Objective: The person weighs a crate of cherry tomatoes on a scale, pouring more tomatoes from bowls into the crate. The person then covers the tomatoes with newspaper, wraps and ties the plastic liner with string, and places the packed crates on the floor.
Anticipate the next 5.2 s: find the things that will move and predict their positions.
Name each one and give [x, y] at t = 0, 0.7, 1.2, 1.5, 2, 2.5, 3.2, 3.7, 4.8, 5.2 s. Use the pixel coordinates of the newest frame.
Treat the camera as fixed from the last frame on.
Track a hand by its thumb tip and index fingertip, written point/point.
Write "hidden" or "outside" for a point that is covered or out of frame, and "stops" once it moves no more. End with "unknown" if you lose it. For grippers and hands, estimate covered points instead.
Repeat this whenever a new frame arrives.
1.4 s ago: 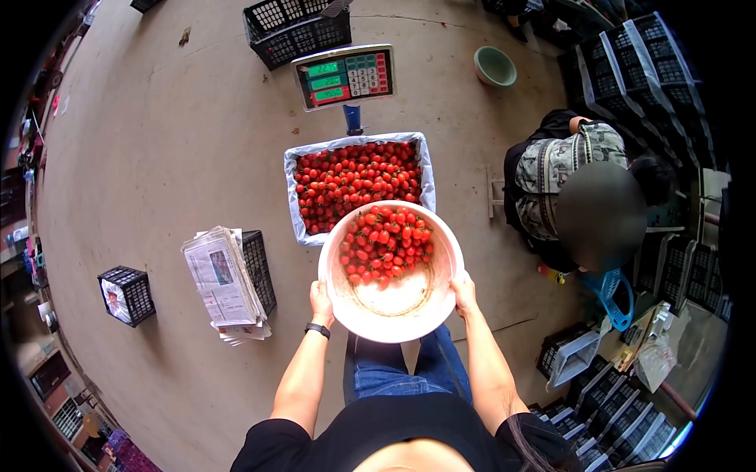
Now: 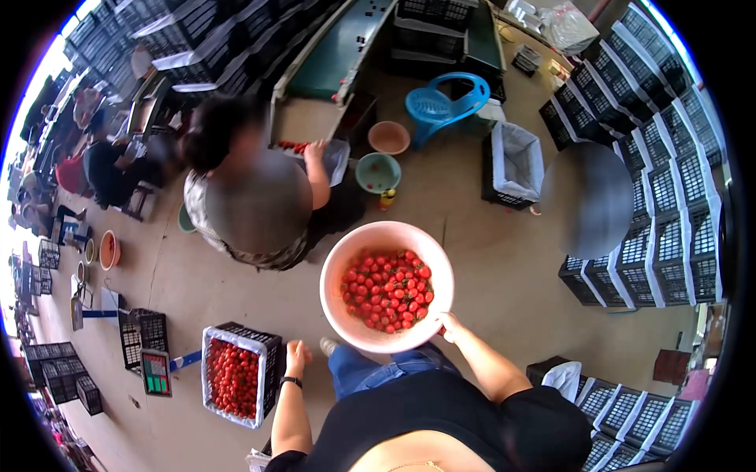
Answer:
pink basin of cherry tomatoes: [386, 287] [437, 154] [421, 162] hidden hidden hidden hidden hidden hidden [404, 190]
left hand: [301, 342]/[302, 343] [395, 224]/[390, 223] [421, 225]/[413, 223] [423, 221]/[410, 222] [397, 355]/[389, 361] [292, 423]/[288, 424] [225, 400]/[218, 399] [224, 400]/[217, 395] [231, 420]/[223, 418] [236, 422]/[234, 423]
right hand: [433, 316]/[431, 315] [450, 194]/[453, 195] [435, 204]/[440, 206] [435, 176]/[434, 176] [443, 195]/[446, 199] [269, 354]/[265, 347] [221, 397]/[212, 393] [217, 377]/[208, 375] [229, 370]/[218, 365] [228, 352]/[228, 340]

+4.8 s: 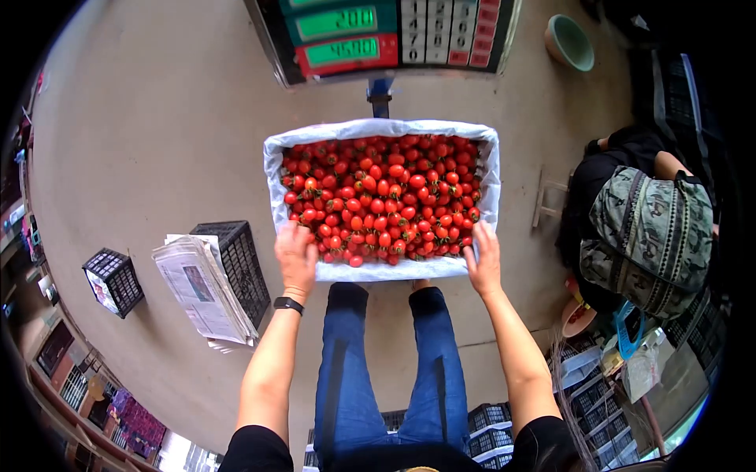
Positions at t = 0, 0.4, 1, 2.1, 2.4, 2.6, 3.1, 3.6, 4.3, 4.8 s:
black crate of cherry tomatoes: [382, 201] [384, 204] [386, 204] [392, 231] [391, 219] [390, 218] [394, 201] stops
white plastic crate liner: [382, 127] [380, 133] [379, 133] [381, 160] [377, 150] [397, 260] [387, 132] stops
left hand: [312, 248]/[305, 228] [288, 228]/[274, 215] [288, 216]/[281, 209] [290, 249]/[281, 248] [290, 234]/[283, 232] [294, 226]/[286, 224] [303, 301]/[287, 296] [199, 286]/[190, 284] [196, 278]/[196, 277] [200, 271]/[202, 271]
right hand: [469, 249]/[478, 226] [481, 217]/[493, 205] [484, 207]/[489, 196] [495, 236]/[499, 221] [493, 214]/[498, 200] [487, 204]/[492, 191] [516, 226]/[531, 199] [441, 329]/[446, 313] [404, 356]/[406, 348] [415, 362]/[416, 355]

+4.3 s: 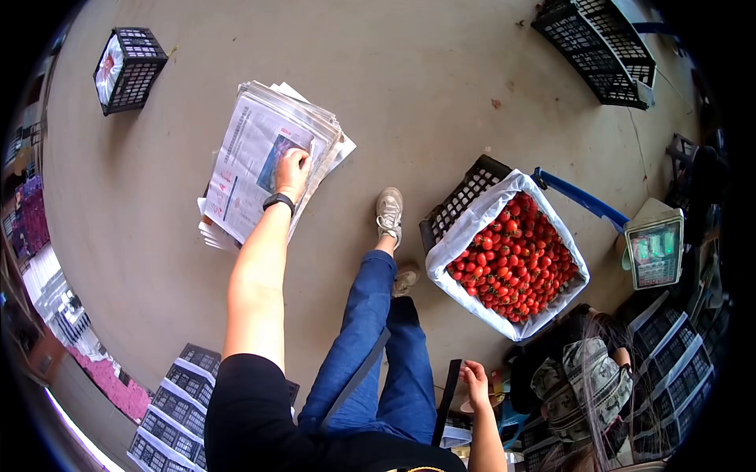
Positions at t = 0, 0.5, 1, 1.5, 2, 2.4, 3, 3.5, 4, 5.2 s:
newspaper sheet with red masthead: [267, 165] [271, 158] [272, 145] [271, 142] [262, 150] [261, 149] [274, 150] [277, 152] [404, 263] [517, 264]
left hand: [310, 159]/[307, 157] [304, 153]/[300, 153] [319, 145]/[320, 129] [319, 150]/[312, 138] [322, 152]/[318, 141] [313, 147]/[309, 146] [282, 155]/[279, 159] [276, 165]/[270, 166] [450, 359]/[465, 358] [477, 278]/[490, 266]
right hand: [468, 368]/[466, 363] [457, 374]/[457, 369] [453, 371]/[452, 366] [453, 370]/[452, 364] [452, 370]/[452, 364] [449, 368]/[449, 362] [455, 374]/[455, 367] [459, 392]/[458, 385] [465, 410]/[505, 389] [503, 329]/[501, 331]

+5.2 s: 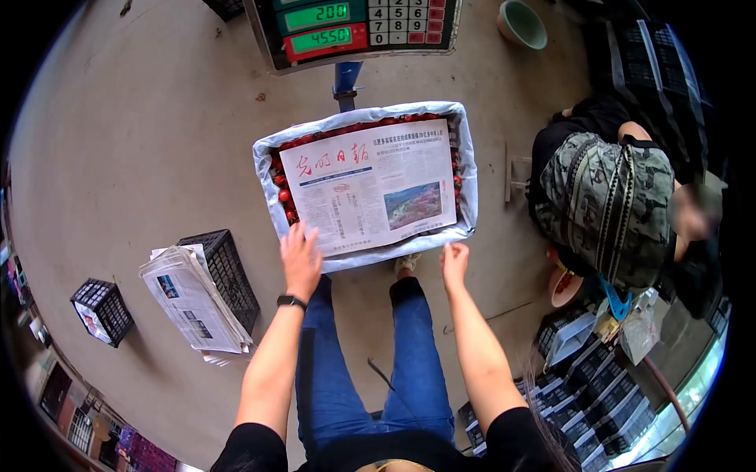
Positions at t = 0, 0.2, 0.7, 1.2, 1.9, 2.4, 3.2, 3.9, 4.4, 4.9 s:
white plastic crate liner: [360, 116] [360, 116] [360, 116] [360, 116] [383, 256] [368, 159] [366, 166] [371, 173] [358, 181] [352, 155]
pink drawstring: hidden hidden hidden hidden hidden hidden hidden [496, 178] [450, 220] [335, 245]
left hand: [319, 251]/[315, 232] [333, 331]/[319, 331] [384, 390]/[369, 398] [256, 276]/[266, 268] [282, 264]/[273, 253] [255, 146]/[272, 150] [249, 165]/[241, 152] [490, 197]/[497, 171] [477, 167]/[472, 158] [237, 194]/[235, 187]
right hand: [445, 244]/[451, 244] [445, 331]/[458, 322] [462, 375]/[468, 377] [507, 220]/[501, 217] [492, 240]/[493, 245] [468, 119]/[459, 125] [484, 153]/[480, 151] [494, 179]/[495, 184] [453, 219]/[454, 214] [319, 243]/[316, 231]

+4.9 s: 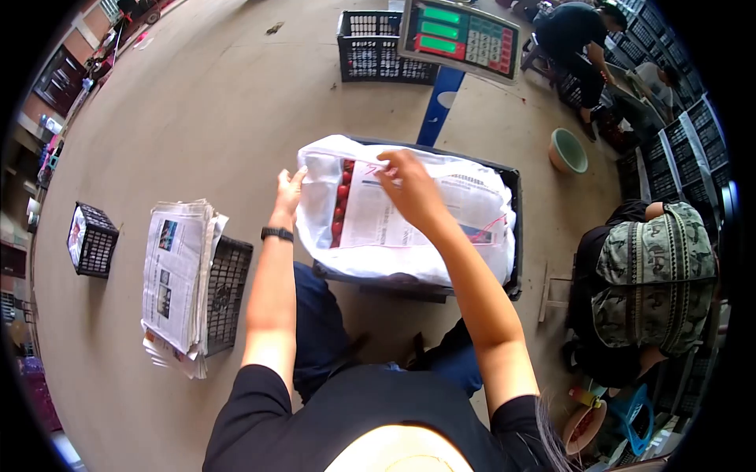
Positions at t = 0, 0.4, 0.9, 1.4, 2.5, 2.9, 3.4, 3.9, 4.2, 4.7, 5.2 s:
white plastic crate liner: [406, 214] [415, 214] [425, 222] [425, 224] [419, 221] [419, 223] [422, 223] [419, 223] [417, 220] [413, 233] [424, 225]
pink drawstring: [396, 189] [348, 198] [402, 220] [434, 199] [437, 194] [446, 200] [445, 189] [439, 193] [449, 184] [432, 217] [454, 189]
left hand: [301, 169]/[299, 172] [308, 170]/[334, 175] [376, 196]/[379, 190] [411, 212]/[404, 211] [434, 189]/[443, 193] [432, 185]/[439, 202] [459, 184]/[464, 168] [431, 176]/[429, 196] [405, 146]/[398, 177] [320, 196]/[318, 217] [417, 123]/[410, 162]
right hand: [382, 175]/[384, 162] [324, 181]/[328, 179] [371, 194]/[366, 199] [467, 187]/[458, 194] [445, 200]/[439, 184] [467, 193]/[464, 195] [452, 192]/[447, 190] [463, 160]/[463, 180] [488, 152]/[481, 167] [516, 192]/[519, 206] [475, 190]/[471, 187]

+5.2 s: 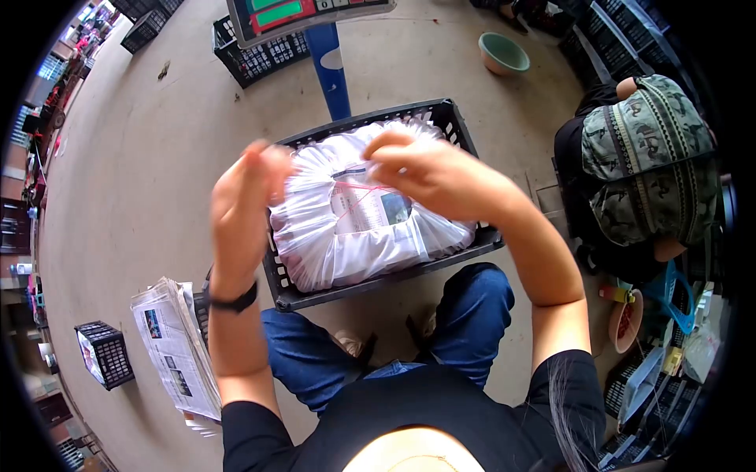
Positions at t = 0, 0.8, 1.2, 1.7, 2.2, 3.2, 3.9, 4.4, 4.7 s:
pink drawstring: [354, 188] [378, 171] [394, 166] [389, 178] [393, 185] [385, 182] [367, 211] stops
left hand: [245, 150]/[272, 195] [346, 177]/[365, 176] [394, 180]/[394, 180] [385, 169]/[393, 185] [395, 183]/[397, 188] [368, 177]/[388, 185] [254, 270]/[247, 249] [224, 435]/[222, 431] outside
right hand: [381, 177]/[379, 171] [450, 102]/[442, 113] [451, 109]/[442, 116] [399, 188]/[401, 181] [406, 202]/[402, 190] [397, 179]/[391, 177] [419, 188]/[402, 161] [438, 383]/[431, 363] [368, 408]/[377, 403]

